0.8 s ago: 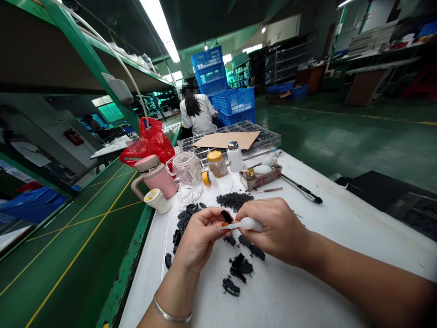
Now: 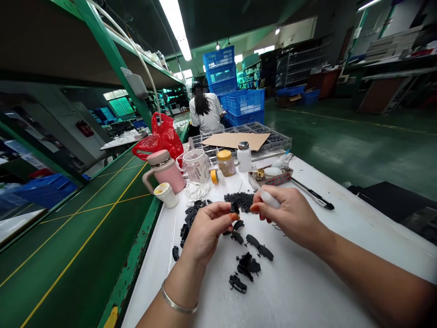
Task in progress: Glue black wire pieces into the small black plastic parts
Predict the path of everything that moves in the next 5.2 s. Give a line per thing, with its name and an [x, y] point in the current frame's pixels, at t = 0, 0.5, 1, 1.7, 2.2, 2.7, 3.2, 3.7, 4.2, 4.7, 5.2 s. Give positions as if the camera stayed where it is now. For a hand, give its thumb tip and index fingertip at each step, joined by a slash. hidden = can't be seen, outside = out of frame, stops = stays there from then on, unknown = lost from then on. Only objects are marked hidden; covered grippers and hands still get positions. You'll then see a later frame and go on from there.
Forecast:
white glue bottle with needle tip: [269, 199] [268, 187] [271, 187] [271, 188] [270, 189] [271, 188] [277, 173] [258, 220] [259, 203] [262, 205] [276, 193]
small black plastic part: [235, 209] [237, 213] [239, 216] [241, 218] [240, 218] [240, 218] [239, 217] [241, 219] [241, 216] [243, 214] [255, 202]
left hand: [241, 215]/[236, 209] [241, 218]/[226, 198] [239, 223]/[230, 196] [240, 225]/[233, 198] [240, 225]/[233, 198] [240, 225]/[233, 198] [239, 223]/[230, 196] [241, 221]/[226, 188] [241, 213]/[236, 198] [246, 220]/[245, 215] [229, 205]/[228, 203]
right hand: [248, 205]/[256, 210] [261, 190]/[263, 180] [263, 187]/[264, 189] [262, 190]/[264, 191] [261, 192]/[265, 193] [261, 193]/[266, 193] [274, 175]/[277, 171] [242, 208]/[243, 220] [243, 211]/[248, 212] [241, 210]/[250, 216] [255, 196]/[262, 206]

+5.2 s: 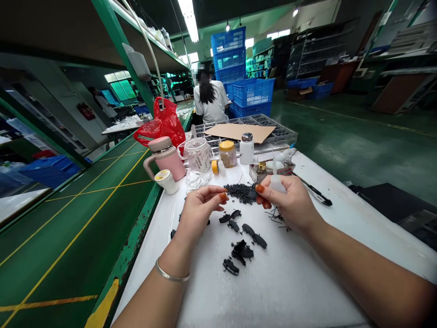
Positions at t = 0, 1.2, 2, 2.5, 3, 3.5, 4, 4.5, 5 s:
white glue bottle with needle tip: [277, 185] [269, 187] [266, 192] [271, 190] [269, 203] [262, 206] [262, 206] [260, 208] [263, 217]
small black plastic part: [254, 192] [247, 197] [246, 200] [248, 198] [244, 210] [242, 213] [243, 213] [241, 213] [240, 223]
left hand: [228, 194]/[228, 192] [230, 201]/[233, 198] [234, 201]/[235, 201] [230, 199]/[229, 199] [232, 200]/[229, 200] [237, 201]/[235, 204] [238, 203]/[236, 206] [239, 203]/[235, 207] [238, 215]/[235, 213]
right hand: [255, 186]/[261, 196] [249, 188]/[257, 200] [246, 193]/[255, 204] [249, 194]/[258, 205] [249, 205]/[259, 218] [247, 209]/[260, 220] [247, 209]/[258, 221] [246, 210]/[259, 220] [246, 220]/[256, 230]

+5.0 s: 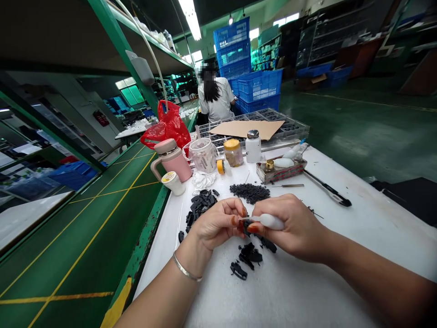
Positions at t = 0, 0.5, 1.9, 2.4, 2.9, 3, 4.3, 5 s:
white glue bottle with needle tip: [270, 221] [269, 223] hidden hidden [275, 210] [274, 210] [275, 206] [276, 212]
small black plastic part: [246, 227] [249, 233] hidden hidden [247, 220] [248, 219] [257, 224] [256, 225]
left hand: [242, 219]/[241, 216] [242, 229]/[241, 222] unknown
right hand: [252, 225]/[262, 235] [255, 234]/[259, 244] unknown

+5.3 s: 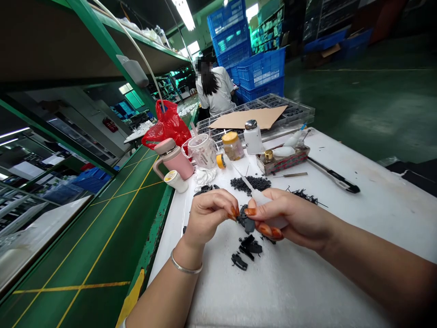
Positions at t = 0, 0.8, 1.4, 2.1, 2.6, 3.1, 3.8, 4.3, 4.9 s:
white glue bottle with needle tip: [265, 206] [262, 209] [259, 212] [259, 215] [260, 217] [261, 209] [261, 196] [263, 199] [265, 201]
small black plastic part: [246, 220] [248, 223] [247, 227] [238, 216] [240, 211] [242, 208] [241, 196] stops
left hand: [237, 210]/[235, 219] [238, 215]/[235, 225] [234, 219]/[239, 231] [234, 207]/[233, 208] [237, 205]/[233, 206] [241, 203]/[236, 204] [238, 199]/[227, 183] [237, 200]/[230, 185] [241, 200]/[237, 192]
right hand: [246, 216]/[257, 221] [250, 224]/[253, 225] [249, 229]/[257, 229] [241, 216]/[254, 227] [250, 215]/[252, 224] [254, 208]/[263, 220] [238, 201]/[241, 205] [241, 202]/[246, 210] [244, 202]/[249, 209]

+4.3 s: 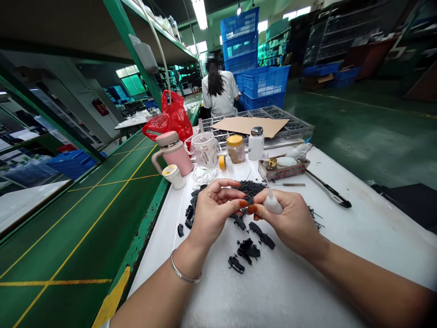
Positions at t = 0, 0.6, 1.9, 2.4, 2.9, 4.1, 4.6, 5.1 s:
white glue bottle with needle tip: [272, 203] [275, 206] [272, 203] [270, 198] [270, 197] [277, 201] [270, 192] [275, 187]
small black plastic part: [249, 201] [249, 200] [246, 204] [247, 204] [246, 199] [253, 228] stops
small black plastic part: hidden hidden hidden hidden hidden hidden [212, 197] [225, 189]
left hand: [247, 201]/[238, 186] [250, 202]/[245, 194] [241, 194]/[242, 194] [241, 193]/[242, 192] [241, 194]/[241, 194] [206, 203]/[207, 203] [211, 198]/[209, 196] [223, 189]/[227, 179]
right hand: [250, 204]/[253, 212] [254, 204]/[257, 212] [253, 204]/[255, 211] [253, 203]/[256, 206] [251, 197]/[256, 205] [280, 209]/[278, 212] [257, 204]/[258, 202] [256, 197]/[258, 196]

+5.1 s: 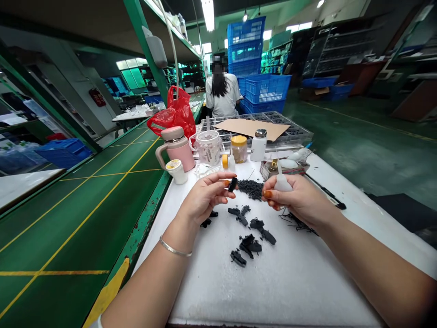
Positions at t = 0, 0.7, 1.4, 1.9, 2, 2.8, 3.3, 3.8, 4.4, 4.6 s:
white glue bottle with needle tip: [282, 184] [288, 195] [282, 198] [274, 203] [273, 201] [280, 175] [292, 175] [290, 177] stops
small black plastic part: [232, 184] [251, 198] [255, 199] [254, 197] [254, 197] [240, 190] [238, 191] [240, 194] stops
left hand: [232, 184]/[234, 175] [255, 203]/[254, 190] [257, 203]/[254, 192] [256, 204]/[255, 193] [256, 204]/[255, 191] [245, 194]/[240, 190] [243, 194]/[237, 190] [243, 196]/[241, 195] stops
right hand: [263, 193]/[264, 193] [265, 193]/[268, 199] [260, 198]/[262, 202] [257, 201]/[259, 207] [256, 200]/[260, 206] [274, 178]/[268, 167] [284, 176]/[285, 171] [283, 178]/[283, 175] stops

